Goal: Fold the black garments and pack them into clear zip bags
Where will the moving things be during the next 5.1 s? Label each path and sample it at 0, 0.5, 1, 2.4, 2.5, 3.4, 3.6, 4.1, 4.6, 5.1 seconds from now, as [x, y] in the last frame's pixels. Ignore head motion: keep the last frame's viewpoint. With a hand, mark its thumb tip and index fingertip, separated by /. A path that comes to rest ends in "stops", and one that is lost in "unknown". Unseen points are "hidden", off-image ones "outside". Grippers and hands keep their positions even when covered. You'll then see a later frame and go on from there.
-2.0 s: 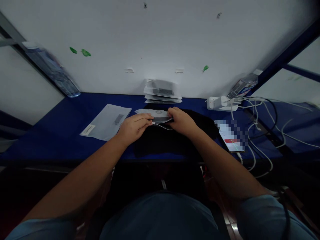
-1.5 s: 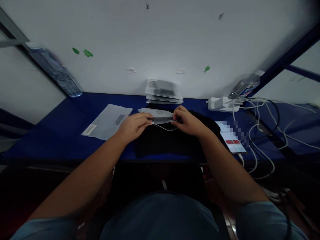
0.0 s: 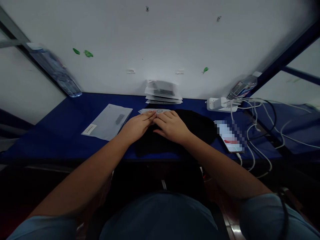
clear zip bag packed with a black garment: [155, 113] [155, 114] [158, 114] [161, 110] stops
left hand: [151, 123]/[159, 115] [151, 122]/[160, 114] [155, 124]/[160, 118] [159, 112]/[160, 113] [159, 113]/[160, 114] [158, 117]/[160, 118] [155, 116]/[158, 117] [158, 118]/[158, 119] [156, 116]/[157, 118] [153, 115]/[154, 115]
right hand: [155, 129]/[154, 122] [158, 121]/[156, 120] [160, 122]/[160, 123] [165, 113]/[164, 112] [165, 114]/[163, 113] [162, 116]/[163, 118] [167, 116]/[168, 117] [167, 119]/[167, 120] [172, 116]/[173, 118] [174, 116]/[175, 116]

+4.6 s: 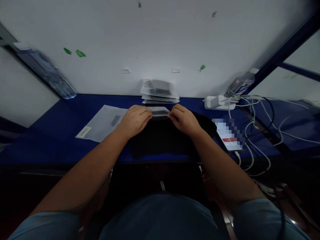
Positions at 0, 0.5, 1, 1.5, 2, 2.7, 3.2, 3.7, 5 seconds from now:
clear zip bag packed with a black garment: [158, 112] [158, 111] [156, 113] [164, 83] stops
left hand: [152, 117]/[153, 118] [149, 115]/[150, 116] [151, 121]/[156, 108] [160, 93]/[165, 77] [168, 91]/[168, 78] [160, 130]/[157, 117] [149, 135]/[148, 121] [148, 136]/[149, 122] [131, 146]/[136, 145]
right hand: [169, 116]/[169, 118] [171, 115]/[171, 116] [170, 118]/[170, 116] [170, 118]/[167, 115] [169, 121]/[166, 117] [169, 124]/[165, 118] [182, 139]/[180, 124] [185, 144]/[182, 128] [185, 161]/[180, 142]

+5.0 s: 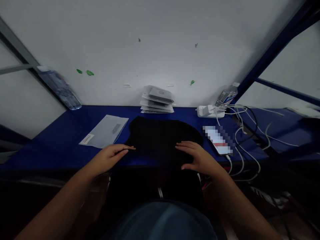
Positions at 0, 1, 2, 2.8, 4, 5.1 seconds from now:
black garment: [161, 139] [157, 131] [162, 131] [165, 129] [163, 129] [155, 128]
left hand: [130, 151]/[135, 150] [134, 118]/[134, 121] [155, 135]/[153, 124] [149, 131]/[152, 125] stops
right hand: [180, 165]/[175, 147] [179, 122]/[181, 124] [169, 130]/[167, 123] [182, 124]/[187, 120] [186, 128]/[186, 126] [155, 134]/[162, 123]

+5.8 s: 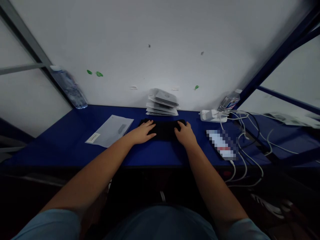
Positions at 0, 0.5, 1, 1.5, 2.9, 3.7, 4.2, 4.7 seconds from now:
black garment: [165, 130] [167, 130] [165, 129] [165, 127] [164, 129] [166, 131] [180, 128] [180, 129]
clear zip bag with white label: [110, 131] [110, 131] [110, 131] [110, 131] [110, 131] [118, 134] [147, 134] [146, 133]
left hand: [156, 134]/[155, 125] [156, 132]/[157, 125] [156, 137]/[154, 125] [154, 136]/[155, 125] [159, 134]/[158, 123] [139, 135]/[130, 127] [162, 135]/[158, 130] [156, 138]/[158, 132]
right hand: [176, 128]/[179, 122] [184, 130]/[189, 123] [179, 125]/[179, 115] [156, 131]/[155, 127] [165, 134]/[163, 123] [165, 140]/[163, 126] [170, 135]/[178, 123] [169, 136]/[177, 122]

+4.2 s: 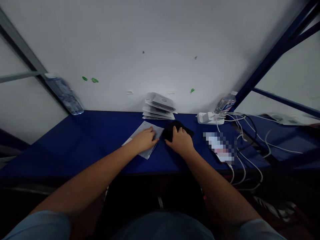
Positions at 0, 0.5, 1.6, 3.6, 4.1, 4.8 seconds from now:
black garment: [177, 131] [177, 132] [168, 134] [162, 141] stops
clear zip bag with white label: [143, 139] [142, 138] [141, 137] [139, 136] [138, 136] [140, 136]
left hand: [159, 139]/[155, 134] [152, 143]/[155, 136] [152, 136]/[155, 134] [156, 131]/[156, 132] [154, 126]/[156, 127] [156, 135]/[158, 128]
right hand: [167, 140]/[175, 127] [166, 140]/[173, 125] [163, 141]/[164, 129] [165, 132]/[163, 125] [163, 135]/[157, 131] [161, 130]/[166, 128]

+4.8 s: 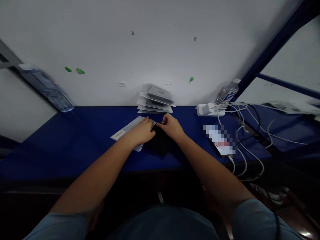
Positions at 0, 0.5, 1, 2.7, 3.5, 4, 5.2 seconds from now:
black garment: [159, 139] [159, 137] [158, 137] [154, 133] [153, 128] [149, 128] [156, 133]
clear zip bag with white label: [134, 133] [136, 132] [139, 132] [138, 130] [139, 129] [138, 128] [154, 129]
left hand: [153, 130]/[154, 122] [151, 130]/[146, 120] [152, 131]/[149, 120] unknown
right hand: [158, 124]/[163, 122] [161, 126]/[165, 131] [157, 126]/[160, 130] [157, 132]/[154, 129] [160, 133]/[154, 127] [161, 128]/[160, 118] [169, 144]/[171, 137]

